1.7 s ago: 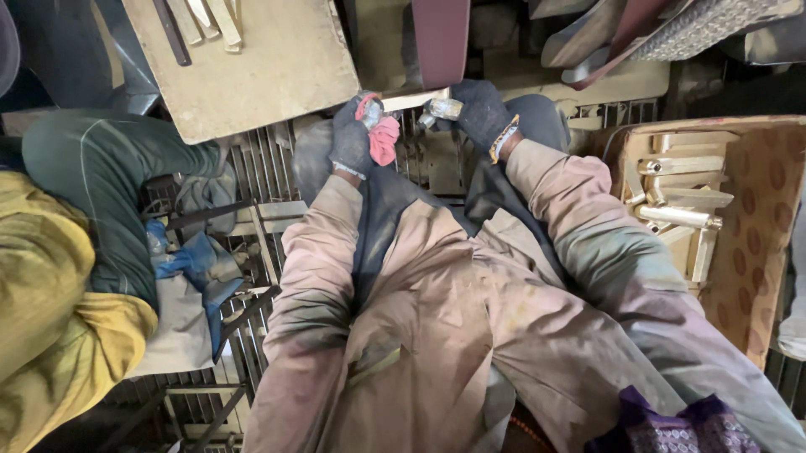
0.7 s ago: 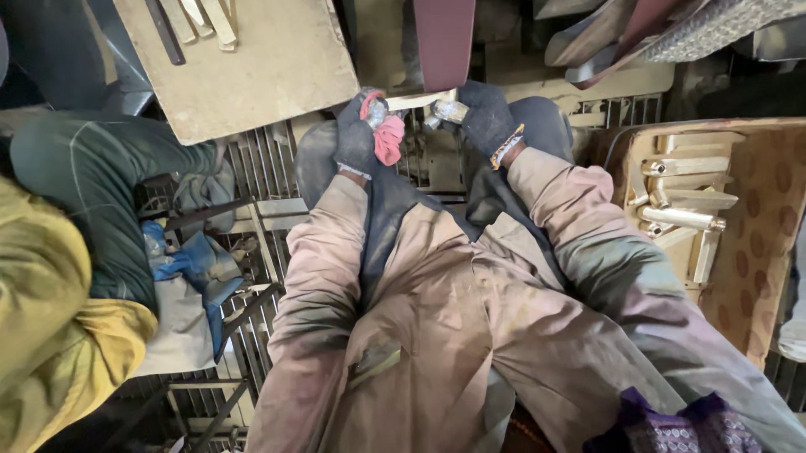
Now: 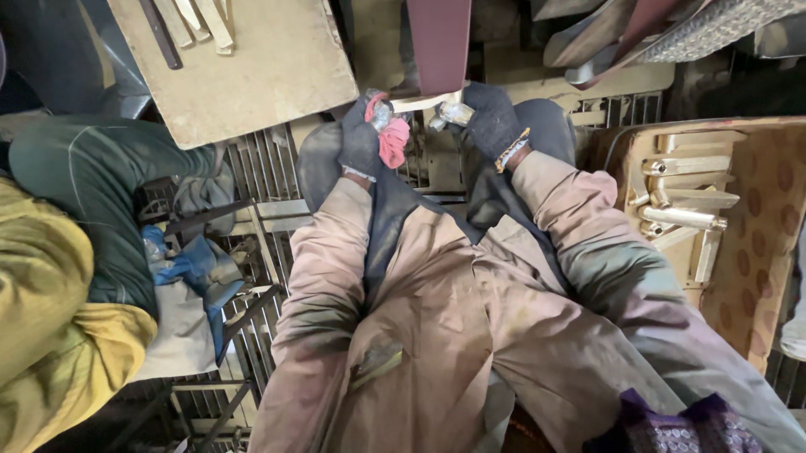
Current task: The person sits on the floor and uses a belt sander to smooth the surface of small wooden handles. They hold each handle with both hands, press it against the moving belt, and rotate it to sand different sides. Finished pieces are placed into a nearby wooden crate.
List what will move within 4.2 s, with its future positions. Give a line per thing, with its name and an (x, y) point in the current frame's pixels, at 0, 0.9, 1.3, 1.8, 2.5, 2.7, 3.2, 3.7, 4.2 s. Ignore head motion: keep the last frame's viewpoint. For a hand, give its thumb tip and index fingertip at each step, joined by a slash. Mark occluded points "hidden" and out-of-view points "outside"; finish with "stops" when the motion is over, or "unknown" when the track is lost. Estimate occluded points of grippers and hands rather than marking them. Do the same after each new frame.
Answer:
brass lever handle: (422, 101) (429, 104) (433, 98) (437, 102) (441, 110) (459, 147) (460, 99) (459, 96) (453, 93)
left hand: (383, 118)/(384, 100) (392, 106)/(391, 83) (392, 109)/(392, 93) (394, 109)/(394, 92) (395, 122)/(398, 112) (415, 166)/(423, 146) (416, 125)/(420, 100) (416, 104)/(415, 92) (410, 105)/(411, 107)
right hand: (443, 112)/(445, 108) (448, 108)/(449, 110) (454, 109)/(453, 106) (459, 107)/(455, 102) (467, 123)/(464, 114) (480, 161)/(482, 138) (476, 116)/(474, 102) (484, 96)/(480, 93) (477, 101)/(475, 90)

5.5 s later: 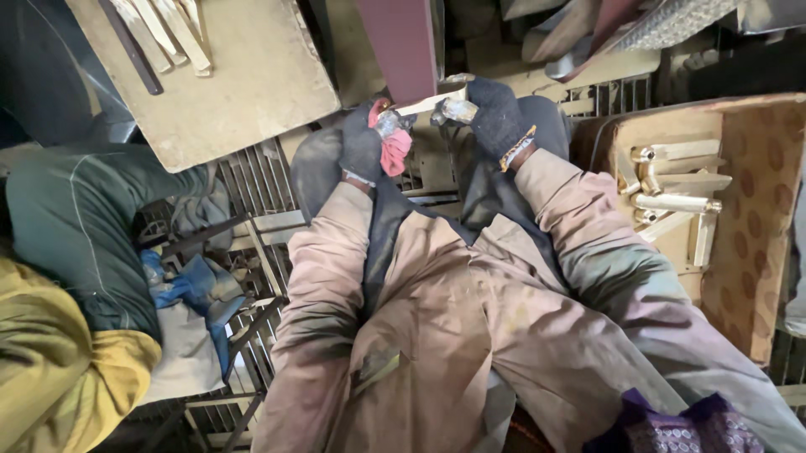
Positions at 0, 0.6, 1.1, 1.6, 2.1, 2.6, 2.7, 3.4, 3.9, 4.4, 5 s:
brass lever handle: (427, 102) (435, 141) (456, 195) (441, 185) (409, 108) (405, 109) (405, 101) (397, 112) (416, 146) (465, 184) (493, 188)
left hand: (385, 130)/(386, 104) (398, 179)/(401, 167) (410, 223)/(418, 226) (388, 217)/(395, 199) (365, 124)/(368, 105) (364, 119)/(365, 103) (359, 122)/(362, 107) (354, 131)/(359, 116) (381, 188)/(390, 181) (427, 235)/(435, 220) (444, 229)/(456, 220)
right hand: (449, 104)/(444, 89) (468, 152)/(470, 127) (488, 215)/(472, 175) (481, 202)/(470, 172) (434, 111)/(428, 110) (424, 110)/(425, 111) (423, 110)/(425, 113) (416, 113)/(418, 111) (452, 149)/(452, 131) (506, 172)/(485, 139) (567, 167)/(536, 145)

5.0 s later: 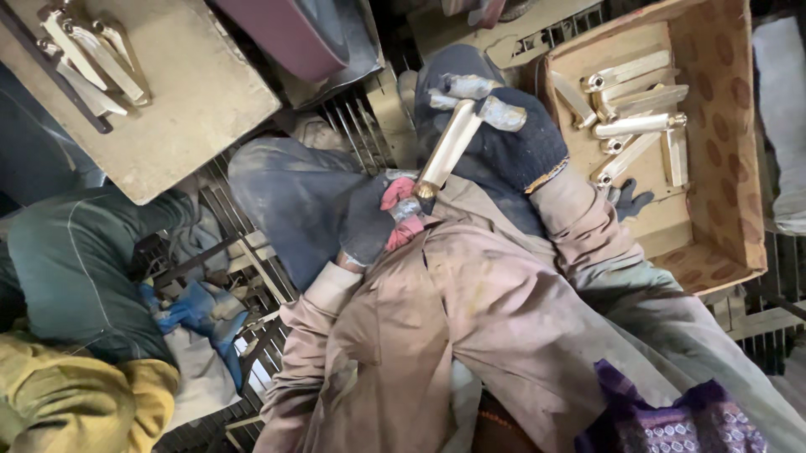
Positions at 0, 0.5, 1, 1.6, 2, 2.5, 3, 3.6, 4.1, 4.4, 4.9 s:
brass lever handle: (448, 148) (579, 127) (656, 120) (660, 96) stops
brass lever handle: (111, 65) (111, 65) (111, 65) (111, 65) (111, 65) (111, 65) (105, 59) (176, 118) (177, 150) (271, 182) (354, 169)
left hand: (402, 198)/(412, 187) (402, 200)/(407, 183) (407, 198)/(410, 176) (359, 179)/(362, 170) (211, 142)/(198, 128) (175, 98)/(159, 89) (144, 84)/(151, 91) (205, 151)/(201, 157) (179, 185)/(194, 192) (243, 219)/(252, 223) (311, 221)/(295, 207)
right hand: (489, 103)/(459, 89) (661, 89)/(632, 56) (693, 102)/(696, 75) (435, 115)/(420, 88) (423, 100)/(418, 82) (405, 95)/(394, 80) (402, 92)/(389, 77) (408, 96)/(396, 81) (417, 97)/(406, 78) (387, 158)/(367, 128) (410, 160)/(395, 133)

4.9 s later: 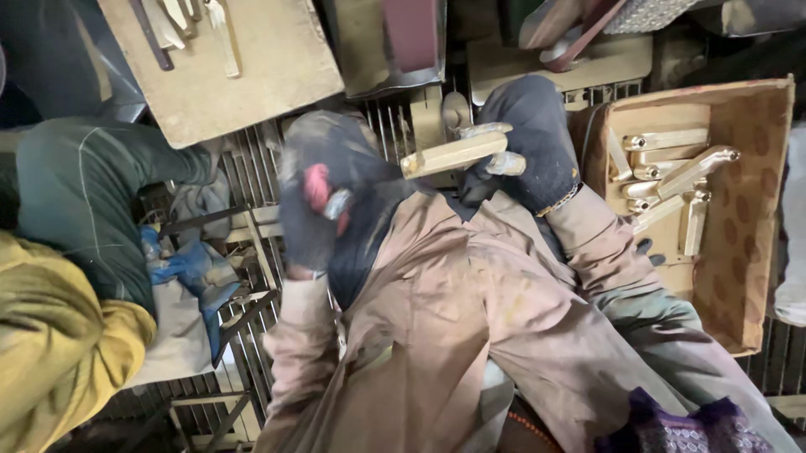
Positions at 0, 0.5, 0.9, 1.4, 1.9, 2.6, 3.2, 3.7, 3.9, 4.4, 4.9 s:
brass lever handle: (455, 154) (442, 152) (418, 114) (393, 76) (393, 73) (401, 70) (411, 64) (424, 63) (427, 62) (433, 132) (402, 104)
left hand: (342, 205)/(328, 188) (382, 190)/(375, 159) (372, 137)/(376, 116) (364, 93)/(365, 83) (363, 92)/(365, 79) (367, 76)/(376, 67) (378, 91)/(381, 71) (389, 82)/(387, 63) (386, 80)/(396, 68) (392, 161)/(399, 138) (359, 128)/(362, 107)
right hand: (480, 165)/(469, 137) (473, 163)/(465, 143) (448, 128)/(441, 121) (419, 71)/(416, 80) (418, 70)/(415, 76) (421, 69)/(420, 76) (432, 63)/(427, 62) (443, 62)/(439, 66) (444, 63)/(440, 69) (463, 156)/(454, 118) (429, 120)/(422, 102)

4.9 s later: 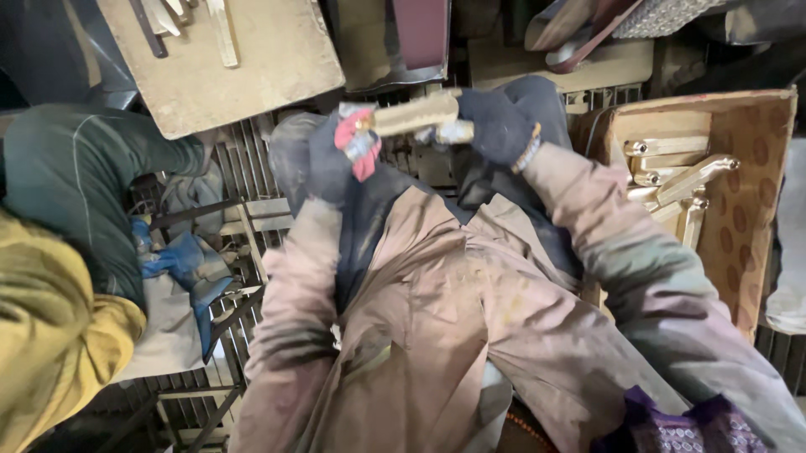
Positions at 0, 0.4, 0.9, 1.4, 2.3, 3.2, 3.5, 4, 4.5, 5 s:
brass lever handle: (413, 117) (398, 88) (396, 80) (399, 78) (406, 72) (414, 77) (418, 71) (418, 74) (443, 123) (443, 68)
left hand: (364, 135)/(367, 112) (354, 97)/(358, 82) (357, 88)/(360, 73) (361, 89)/(366, 75) (363, 88)/(369, 69) (370, 86)/(376, 70) (379, 87)/(380, 69) (378, 88)/(382, 70) (401, 142)/(412, 130) (399, 83)/(403, 67)
right hand: (440, 132)/(433, 113) (420, 92)/(415, 90) (416, 78)/(417, 84) (419, 74)/(417, 80) (426, 74)/(426, 79) (431, 70)/(429, 74) (438, 73)/(435, 69) (436, 77)/(433, 75) (467, 122)/(469, 108) (467, 66)/(462, 61)

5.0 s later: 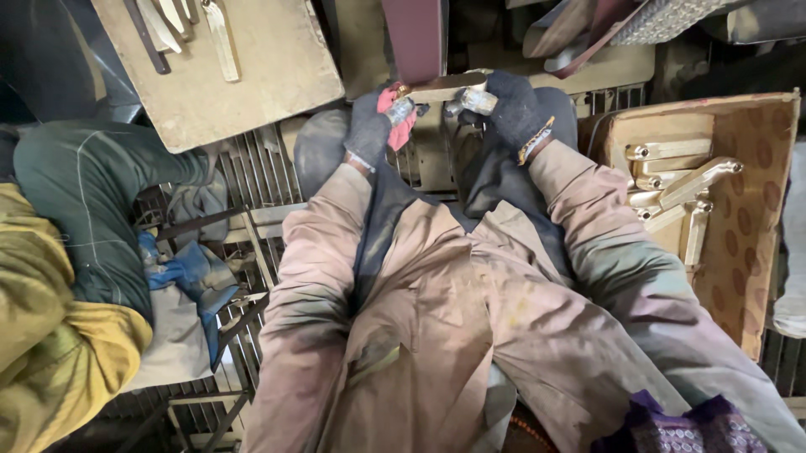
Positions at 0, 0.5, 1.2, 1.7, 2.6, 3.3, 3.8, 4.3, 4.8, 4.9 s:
brass lever handle: (445, 89) (446, 86) (440, 86) (434, 85) (429, 91) (460, 175) (472, 184) (447, 170) (414, 92) (414, 93)
left hand: (402, 103)/(405, 86) (406, 95)/(408, 76) (394, 98)/(398, 81) (392, 97)/(394, 79) (384, 109)/(390, 91) (428, 233)/(422, 191) (427, 237)/(428, 201) (392, 195)/(398, 169) (360, 99)/(370, 86) (364, 100)/(372, 87)
right hand: (468, 90)/(463, 85) (468, 82)/(463, 83) (461, 84)/(457, 81) (459, 89)/(454, 83) (450, 87)/(444, 87) (494, 179)/(477, 149) (509, 189)/(490, 145) (478, 182)/(467, 149) (442, 101)/(437, 98) (441, 96)/(435, 96)

